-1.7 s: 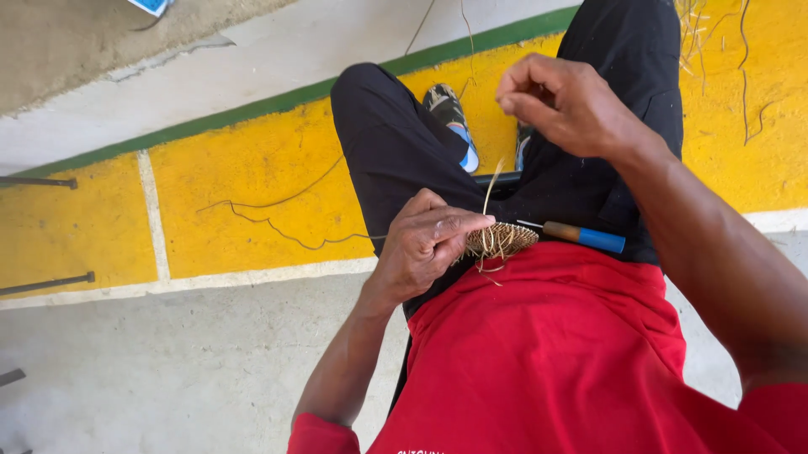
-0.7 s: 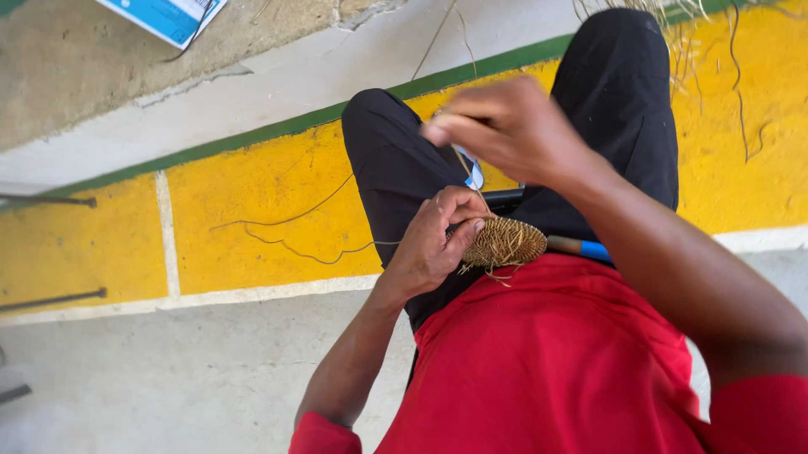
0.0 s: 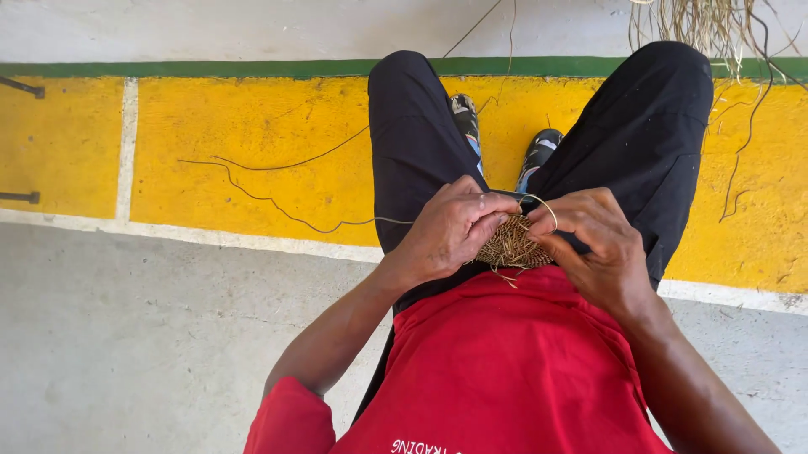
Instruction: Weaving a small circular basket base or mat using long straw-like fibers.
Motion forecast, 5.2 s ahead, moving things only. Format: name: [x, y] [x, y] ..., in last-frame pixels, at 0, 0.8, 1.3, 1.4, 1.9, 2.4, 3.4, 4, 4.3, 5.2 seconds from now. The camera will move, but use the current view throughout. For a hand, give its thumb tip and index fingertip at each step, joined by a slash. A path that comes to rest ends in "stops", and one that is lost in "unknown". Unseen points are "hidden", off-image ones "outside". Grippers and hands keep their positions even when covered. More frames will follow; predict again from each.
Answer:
round woven straw base: [513, 242] [507, 246] [513, 251] [518, 257] [523, 270] [522, 258] [499, 259] [499, 261] [499, 255] [517, 250]
left hand: [503, 221]/[516, 207] [502, 229]/[516, 211] [503, 246]/[513, 221] [507, 258]/[513, 232] [510, 285]/[515, 271] [506, 259]/[508, 246] [497, 291]/[485, 271] [483, 270]/[460, 264] [487, 276]/[469, 270] [507, 260]/[506, 244]
right hand: [531, 240]/[535, 225] [517, 234]/[523, 222] [541, 236]/[533, 225] [530, 223]/[518, 205] [528, 260]/[526, 252] [506, 213]/[515, 215] [518, 282]/[517, 269] [529, 284]/[524, 269] [526, 279]/[522, 268] [533, 253]/[548, 218]

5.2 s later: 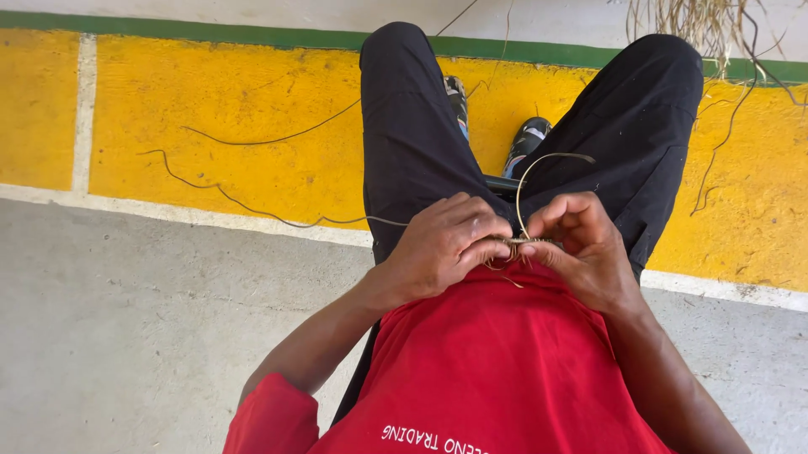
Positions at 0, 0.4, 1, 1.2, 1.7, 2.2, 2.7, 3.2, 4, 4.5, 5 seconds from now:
round woven straw base: [515, 245] [517, 237] [502, 226] [501, 227] [499, 227] [496, 234] [506, 255] [511, 254] [508, 250] [516, 246] [515, 249]
left hand: [506, 255]/[506, 238] [508, 225]/[509, 216] [500, 208]/[521, 195] [498, 207]/[520, 193] [492, 206]/[522, 191] [491, 222]/[517, 201] [503, 258]/[501, 246] [501, 251]/[505, 243] [506, 247]/[503, 239] stops
right hand: [529, 248]/[546, 214] [531, 189]/[527, 188] [532, 236]/[539, 224] [527, 228]/[538, 216] [520, 212]/[526, 206] [514, 231]/[521, 221] [518, 241]/[517, 233] [527, 249]/[518, 236] [520, 231]/[521, 230] [509, 207]/[532, 213] [507, 133]/[526, 148]

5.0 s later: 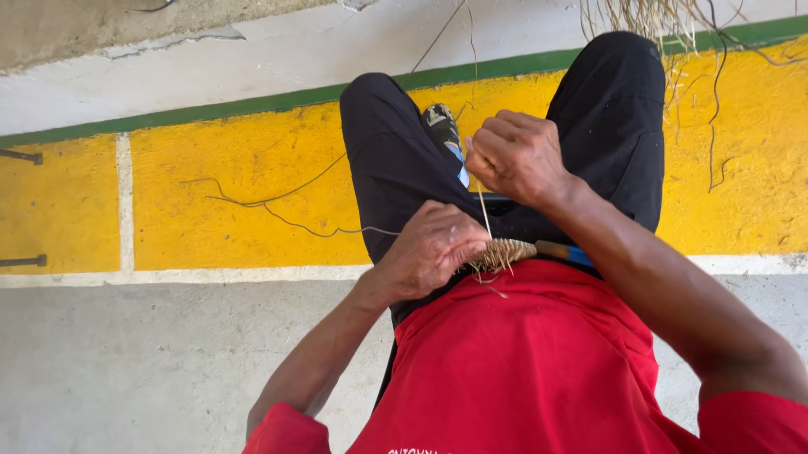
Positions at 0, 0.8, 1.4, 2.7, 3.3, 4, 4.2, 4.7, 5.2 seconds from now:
left hand: [483, 249]/[483, 244] [472, 236]/[494, 215] [478, 238]/[495, 217] [488, 281]/[491, 267] [487, 256]/[488, 245] [480, 266]/[487, 250] [480, 272]/[478, 256] [472, 257]/[451, 265] [486, 259]/[463, 258]
right hand: [473, 144]/[492, 155] [508, 253]/[511, 241] [499, 237]/[503, 231] [507, 233]/[507, 227] [474, 203]/[505, 205] [513, 257]/[513, 226] [511, 275]/[511, 259] [514, 269]/[516, 256] [517, 268]/[521, 255]

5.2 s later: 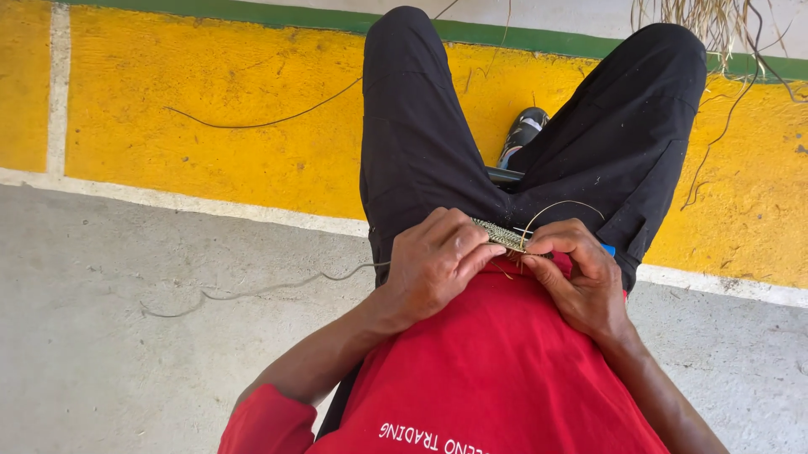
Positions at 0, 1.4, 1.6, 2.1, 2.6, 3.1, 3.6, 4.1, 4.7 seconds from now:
round woven straw base: [500, 236] [518, 239] [528, 239] [518, 230] [519, 229] [528, 243] [533, 223] [528, 212] [509, 204]
blue-handled knife: [606, 250] [606, 250] [606, 250] [606, 250] [606, 250] [606, 250] [606, 250] [579, 198] [608, 202]
left hand: [502, 249]/[480, 245] [507, 255]/[509, 242] [518, 244]/[521, 231] [521, 238]/[498, 230] [529, 242]/[497, 240] [516, 239]/[534, 227] [524, 202]/[530, 199] [532, 186]/[556, 173] [506, 183]/[506, 166]
right hand: [525, 261]/[533, 249] [531, 262]/[538, 251] [541, 252]/[548, 241] [542, 251]/[546, 237] [542, 250]/[542, 235] [553, 249]/[565, 225] [565, 173]/[559, 183] [573, 227]/[585, 202] [597, 219]/[616, 195]

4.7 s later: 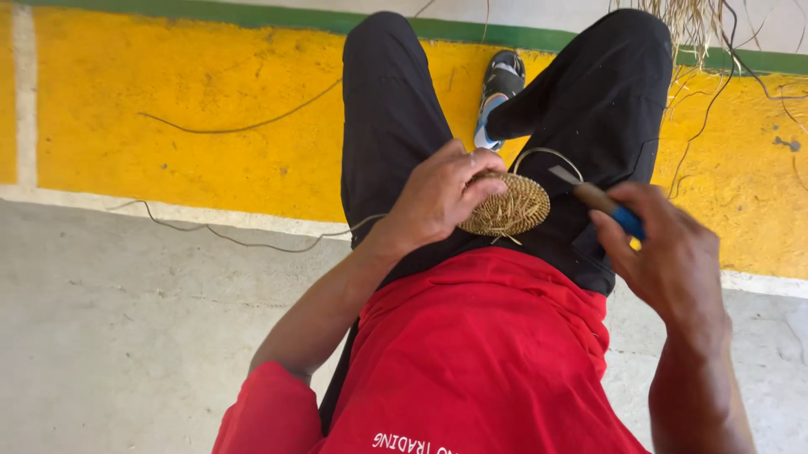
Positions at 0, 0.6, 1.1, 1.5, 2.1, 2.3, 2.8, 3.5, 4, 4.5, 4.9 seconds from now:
round woven straw base: [504, 204] [519, 214] [511, 220] [498, 195] [513, 204] [515, 208] [520, 210] stops
blue-handled knife: [601, 202] [556, 245] [546, 243] [554, 219] [551, 240] [555, 246] [551, 249] [556, 252] [546, 246] [541, 239] [552, 256]
left hand: [501, 183]/[501, 166] [519, 212]/[508, 201] [515, 229]/[500, 200] [494, 208]/[468, 156] [520, 205]/[511, 193] [520, 210]/[516, 198] [522, 215]/[518, 200] [519, 218]/[516, 202] [520, 224]/[522, 203] stops
right hand: [590, 219]/[608, 196] [539, 246]/[542, 214] [534, 251]/[533, 214] [550, 222]/[550, 188] [543, 246]/[543, 205] [538, 252]/[540, 210] [540, 255]/[539, 211] [543, 259]/[543, 215] [538, 253]/[534, 214] [539, 252]/[529, 219] [537, 260]/[534, 217]

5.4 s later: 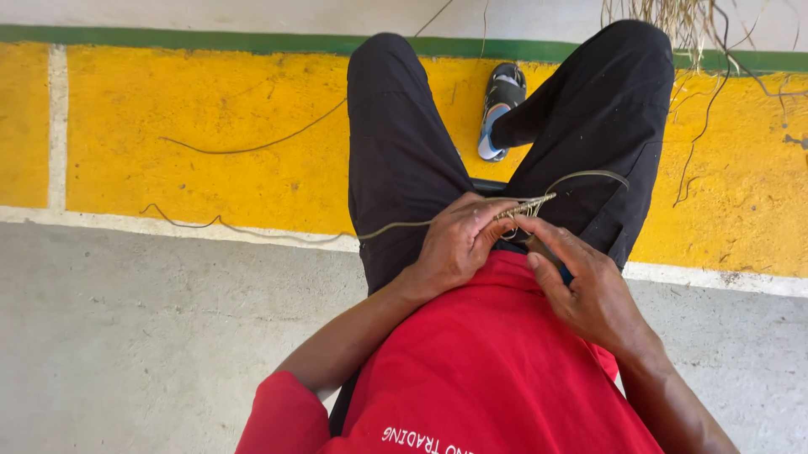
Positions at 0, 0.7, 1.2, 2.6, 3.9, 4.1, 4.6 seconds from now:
round woven straw base: [518, 211] [519, 214] [522, 217] [524, 212] [530, 208] [532, 214] [493, 167]
blue-handled knife: [544, 252] [545, 254] [545, 254] [560, 253] [552, 248] [548, 254] [541, 270]
left hand: [511, 225]/[514, 199] [513, 228]/[516, 205] [514, 236]/[519, 210] [515, 221]/[517, 201] [520, 222]/[525, 198] [521, 233]/[528, 208] [466, 156]/[466, 163]
right hand: [529, 261]/[524, 217] [532, 262]/[527, 220] [533, 261]/[528, 223] [546, 259]/[541, 218] [539, 257]/[533, 215] [537, 261]/[533, 220] [542, 279]/[540, 254]

